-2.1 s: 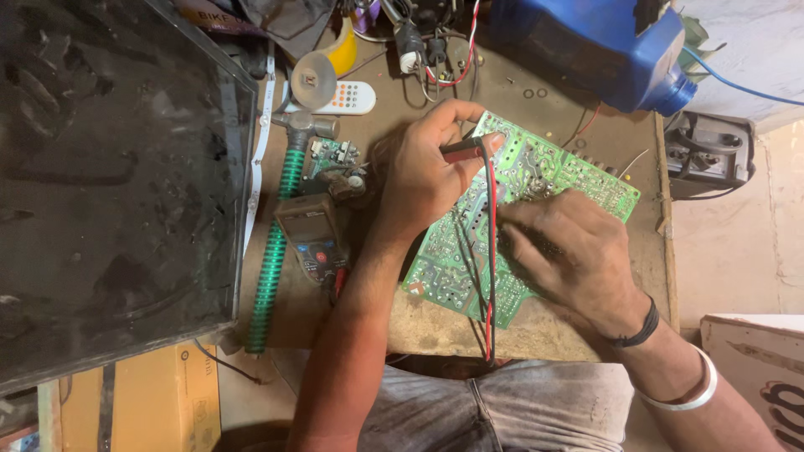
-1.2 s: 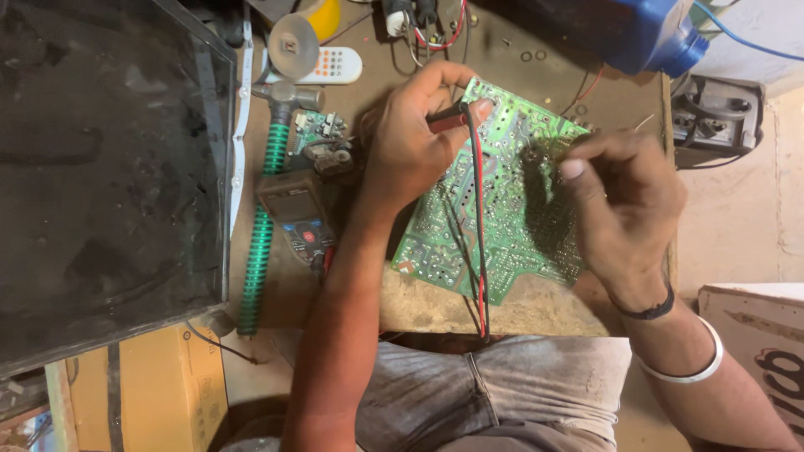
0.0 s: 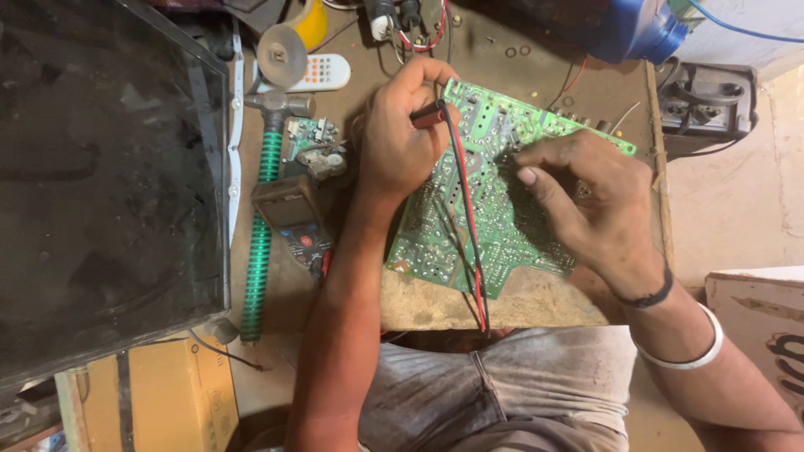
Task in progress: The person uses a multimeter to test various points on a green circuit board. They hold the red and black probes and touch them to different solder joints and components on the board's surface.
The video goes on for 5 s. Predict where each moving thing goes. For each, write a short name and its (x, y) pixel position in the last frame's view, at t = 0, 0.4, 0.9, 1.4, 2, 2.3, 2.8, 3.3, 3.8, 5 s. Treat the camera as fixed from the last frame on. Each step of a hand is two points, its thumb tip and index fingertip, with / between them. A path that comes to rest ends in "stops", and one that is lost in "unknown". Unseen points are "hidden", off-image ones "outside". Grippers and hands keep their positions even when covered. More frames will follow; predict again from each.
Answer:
red and black multimeter probes: (428, 114) (434, 114) (432, 113) (508, 212) (508, 205) (507, 205) (511, 207) (502, 207) (507, 213) (507, 221)
small piece of amber tape: hidden (567, 185) (521, 189) (542, 195) (546, 190) (547, 178) (551, 183) (542, 188) (547, 188) (564, 182)
left hand: (450, 103)/(450, 87) (455, 102)/(456, 88) (455, 104)/(451, 69) (548, 206)/(514, 192) (520, 201)/(524, 189) (536, 194)/(521, 187) (533, 190)/(531, 180) (524, 198)/(520, 183) (539, 208)/(519, 194) (539, 206)/(557, 193)
right hand: (529, 174)/(532, 162) (569, 195)/(586, 178) (521, 209)/(529, 177) (543, 205)/(582, 167) (555, 204)/(589, 155) (548, 193)/(563, 184) (573, 190)/(576, 179) (533, 198)/(551, 184) (571, 189)/(566, 183) (570, 180)/(575, 174)

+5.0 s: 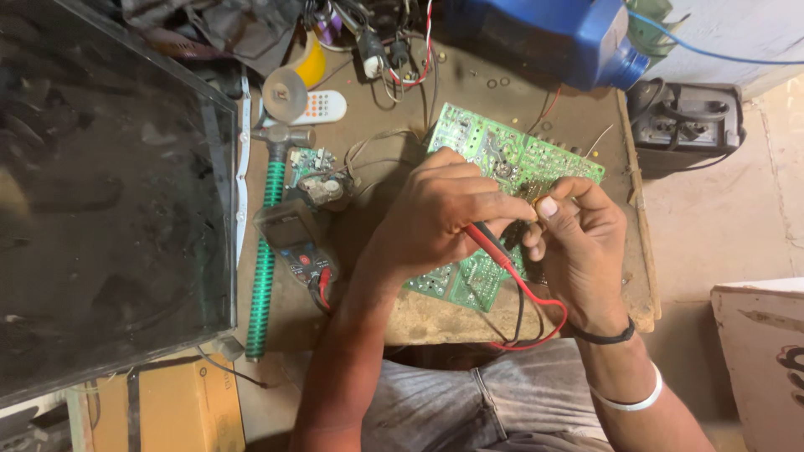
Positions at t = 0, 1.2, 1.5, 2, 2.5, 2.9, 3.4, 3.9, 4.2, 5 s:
red and black multimeter probes: (486, 242) (476, 250) (478, 266) (484, 260) (486, 253) (482, 253) (490, 259) (494, 259) (494, 264) (422, 196)
small piece of amber tape: (538, 205) (533, 241) (533, 241) (532, 233) (532, 228) (525, 229) (524, 236) (523, 243) (529, 232) (544, 206)
left hand: (514, 227)/(529, 216) (520, 261)/(508, 238) (523, 274)/(503, 257) (523, 254)/(502, 241) (522, 245)/(509, 221) (518, 242)/(506, 221) (523, 252)/(509, 234) (521, 253)/(511, 227) (505, 252)/(500, 238) (461, 160)/(453, 137)
right hand: (546, 203)/(551, 197) (555, 231)/(562, 223) (549, 232)/(557, 225) (549, 229)/(562, 225) (541, 234)/(552, 222) (528, 230)/(534, 223) (524, 235)/(534, 233) (527, 248)/(535, 247) (527, 246)/(531, 248) (544, 218)/(572, 201)

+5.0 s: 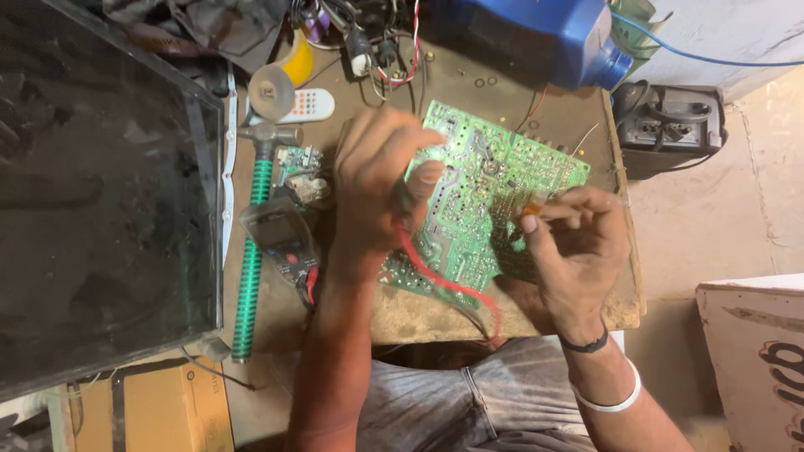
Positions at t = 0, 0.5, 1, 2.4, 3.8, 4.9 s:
red and black multimeter probes: (403, 201) (376, 142) (407, 136) (435, 152) (432, 164) (430, 156)
small piece of amber tape: (531, 208) hidden hidden (519, 268) (630, 231) hidden
left hand: (441, 165)/(435, 140) (369, 146)/(388, 89) (430, 129)/(418, 84) (456, 148)/(466, 113) (465, 161)/(463, 117) (460, 156)/(461, 115)
right hand: (532, 220)/(560, 203) (467, 318)/(459, 320) (429, 329)/(423, 325) (537, 280)/(534, 275) (644, 234)/(650, 224) (681, 245)/(685, 230)

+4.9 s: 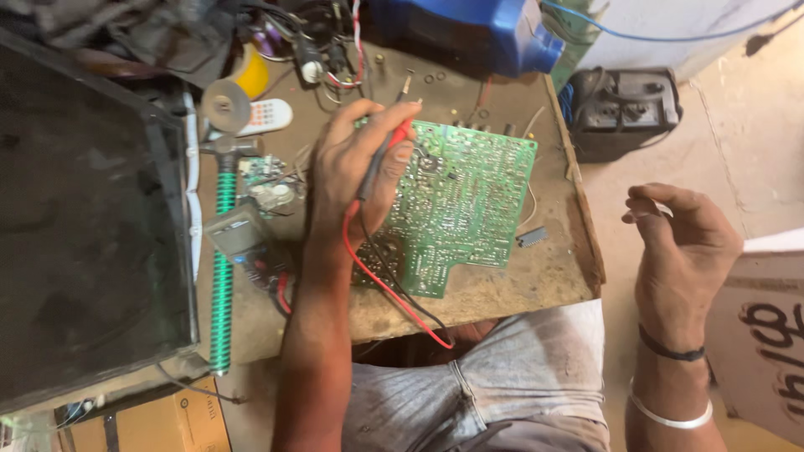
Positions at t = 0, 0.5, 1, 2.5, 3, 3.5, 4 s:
green circuit board: (435, 205) (448, 192) (445, 195) (437, 200) (422, 209) (399, 218) (414, 201)
red and black multimeter probes: (386, 147) (394, 127) (387, 130) (370, 136) (340, 139) (367, 152) (406, 156)
small piece of amber tape: hidden (571, 219) (574, 218) (529, 208) hidden hidden hidden
left hand: (413, 143)/(412, 105) (415, 138)/(416, 97) (407, 133)/(411, 97) (390, 134)/(396, 99) (343, 123)/(347, 87) (387, 139)/(385, 93) (441, 142)/(427, 96)
right hand: (641, 211)/(642, 197) (565, 228)/(582, 208) (569, 231)/(600, 228) (545, 217)/(541, 200) (508, 221)/(506, 208) (479, 218)/(477, 207) (502, 203)/(504, 192)

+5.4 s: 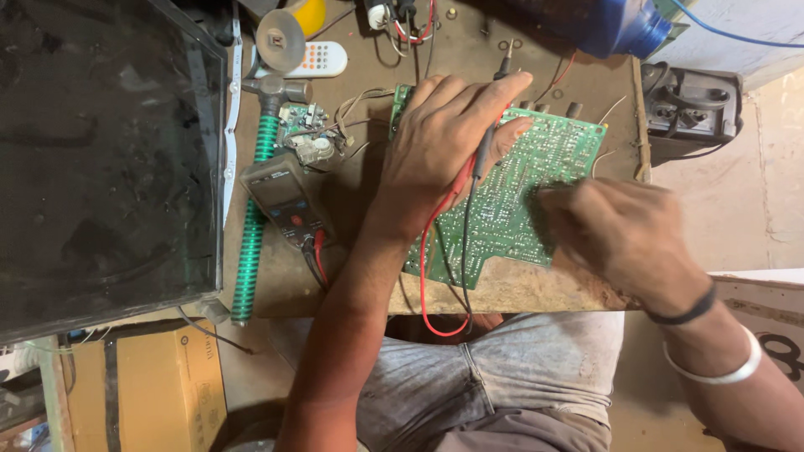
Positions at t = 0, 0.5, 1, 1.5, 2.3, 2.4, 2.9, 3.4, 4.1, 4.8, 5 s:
red and black multimeter probes: (484, 138) (484, 127) (495, 143) (489, 147) (466, 140) (470, 139) (467, 140) (469, 143) (468, 139) (485, 145) (487, 147)
small piece of amber tape: hidden (562, 146) (543, 154) (532, 165) hidden hidden hidden hidden hidden (538, 165) (538, 169)
left hand: (530, 128)/(527, 71) (524, 122)/(528, 91) (538, 165)/(527, 137) (520, 159)/(517, 140) (497, 129)/(499, 128) (499, 131)/(498, 129) (495, 134)/(494, 135) (495, 137)/(497, 135) (492, 139)/(496, 135) (526, 180)/(513, 137) (522, 179)/(522, 143)
right hand: (546, 207)/(570, 208) (564, 163)/(572, 161) (542, 163)/(560, 148) (535, 177)/(549, 154) (509, 196)/(510, 183) (492, 223)/(490, 204) (538, 200)/(537, 188) (499, 225)/(501, 218) (516, 191)/(516, 193) (546, 174)/(553, 170) (551, 180)/(549, 169)

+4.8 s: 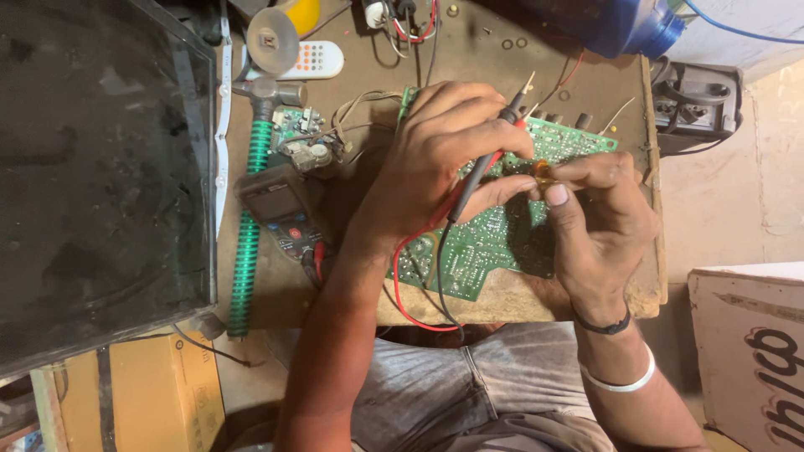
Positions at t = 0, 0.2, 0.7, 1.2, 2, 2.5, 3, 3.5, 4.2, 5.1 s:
red and black multimeter probes: (487, 154) (489, 156) (490, 154) (484, 152) (471, 149) stops
left hand: (531, 192)/(518, 147) (526, 190)/(528, 153) (525, 175)/(520, 153) (526, 166)/(518, 144) (521, 151)/(512, 137) stops
right hand: (551, 183)/(558, 178) (556, 189)/(554, 177) (548, 188)/(557, 180) (530, 176)/(545, 174) (532, 185)/(539, 183) (529, 187)/(531, 180) (527, 185)/(528, 185) (526, 190)/(528, 184) (523, 195)/(521, 190) (526, 192)/(528, 190)

